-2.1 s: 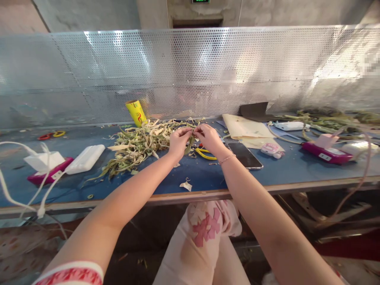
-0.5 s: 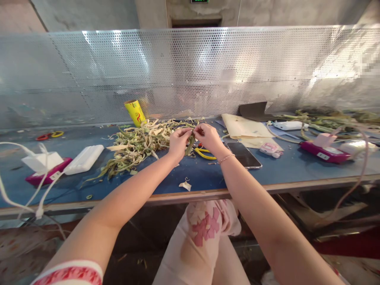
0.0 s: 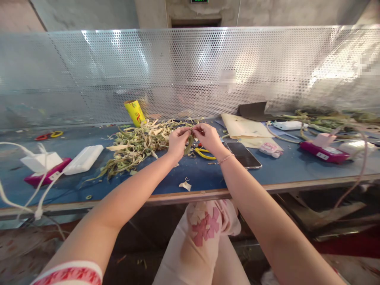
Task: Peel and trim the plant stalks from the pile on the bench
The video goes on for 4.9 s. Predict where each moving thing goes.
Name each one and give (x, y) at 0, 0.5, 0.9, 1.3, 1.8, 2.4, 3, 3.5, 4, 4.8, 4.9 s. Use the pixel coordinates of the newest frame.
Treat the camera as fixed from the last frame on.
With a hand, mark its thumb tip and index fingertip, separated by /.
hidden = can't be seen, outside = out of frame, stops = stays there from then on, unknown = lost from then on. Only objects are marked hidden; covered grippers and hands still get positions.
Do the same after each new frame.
left hand: (191, 131)/(191, 129) (193, 132)/(192, 130) (193, 133)/(193, 131) (193, 134)/(194, 132) (194, 133)/(194, 132) (195, 132)/(194, 132) (194, 131)/(194, 133) (200, 137)/(198, 137) (191, 131)/(190, 130) stops
right hand: (195, 131)/(192, 132) (196, 132)/(193, 132) (197, 132)/(194, 133) (196, 133)/(195, 134) (198, 132)/(197, 135) (199, 130)/(198, 132) (200, 129)/(197, 130) (199, 128)/(195, 131) (191, 134)/(192, 137) (193, 132)/(185, 128) (192, 132)/(185, 129)

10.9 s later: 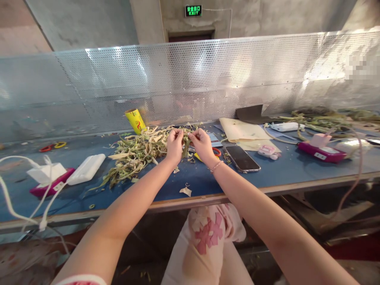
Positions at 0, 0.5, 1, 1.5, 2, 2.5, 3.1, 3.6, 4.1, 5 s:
left hand: (182, 130)/(182, 135) (181, 132)/(180, 135) (184, 131)/(181, 134) (192, 139)/(190, 141) (192, 139)/(191, 142) (192, 142)/(190, 141) (187, 142)/(188, 140) (192, 136)/(190, 140) (186, 133)/(185, 137) (187, 134)/(185, 138)
right hand: (188, 134)/(192, 138) (188, 137)/(191, 142) (193, 133)/(195, 138) (193, 141)/(196, 146) (194, 142)/(197, 147) (194, 141)/(197, 143) (194, 139)/(198, 142) (193, 139)/(197, 143) (187, 142)/(194, 148) (187, 145)/(191, 151)

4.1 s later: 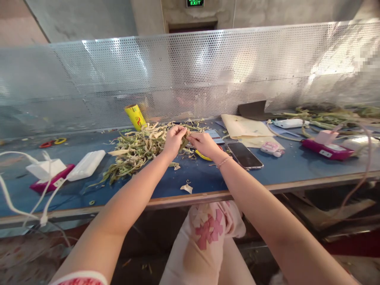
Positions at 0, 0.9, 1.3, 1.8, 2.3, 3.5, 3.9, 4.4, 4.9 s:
green plant stalk: (186, 137) (187, 139) (188, 140) (190, 137) (190, 138) (191, 136) (193, 133) stops
left hand: (187, 129)/(185, 133) (188, 130)/(186, 134) (187, 131)/(187, 131) (189, 136)/(187, 131) (190, 137)/(187, 132) (191, 135)/(188, 131) (195, 135)/(189, 128) (198, 136)/(192, 130) (196, 133)/(194, 131)
right hand: (188, 139)/(195, 145) (188, 142)/(192, 147) (192, 136)/(195, 141) (194, 134)/(195, 141) (192, 135)/(191, 134) (194, 133)/(195, 132) (197, 130)/(196, 131) stops

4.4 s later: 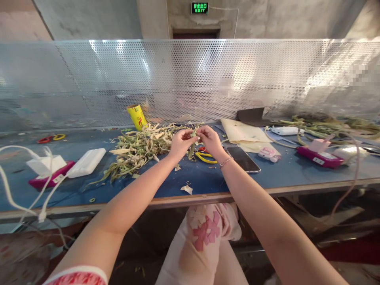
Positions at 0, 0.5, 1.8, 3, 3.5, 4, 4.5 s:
green plant stalk: (194, 136) (196, 136) (191, 137) (192, 139) (190, 136) (176, 139) (164, 132)
scissors with yellow and red handles: (204, 155) (204, 155) (204, 155) (204, 155) (204, 155) (203, 154) (203, 144)
left hand: (199, 138)/(193, 133) (197, 135)/(196, 134) (192, 134)/(192, 133) (190, 138)/(186, 137) (190, 134)/(186, 137) (178, 130)/(176, 133) (167, 131)/(162, 125)
right hand: (197, 134)/(198, 134) (198, 133)/(199, 134) (199, 132)/(195, 129) (202, 131)/(202, 130) (201, 132)/(201, 131) (204, 156)/(205, 151) (204, 148)/(205, 148)

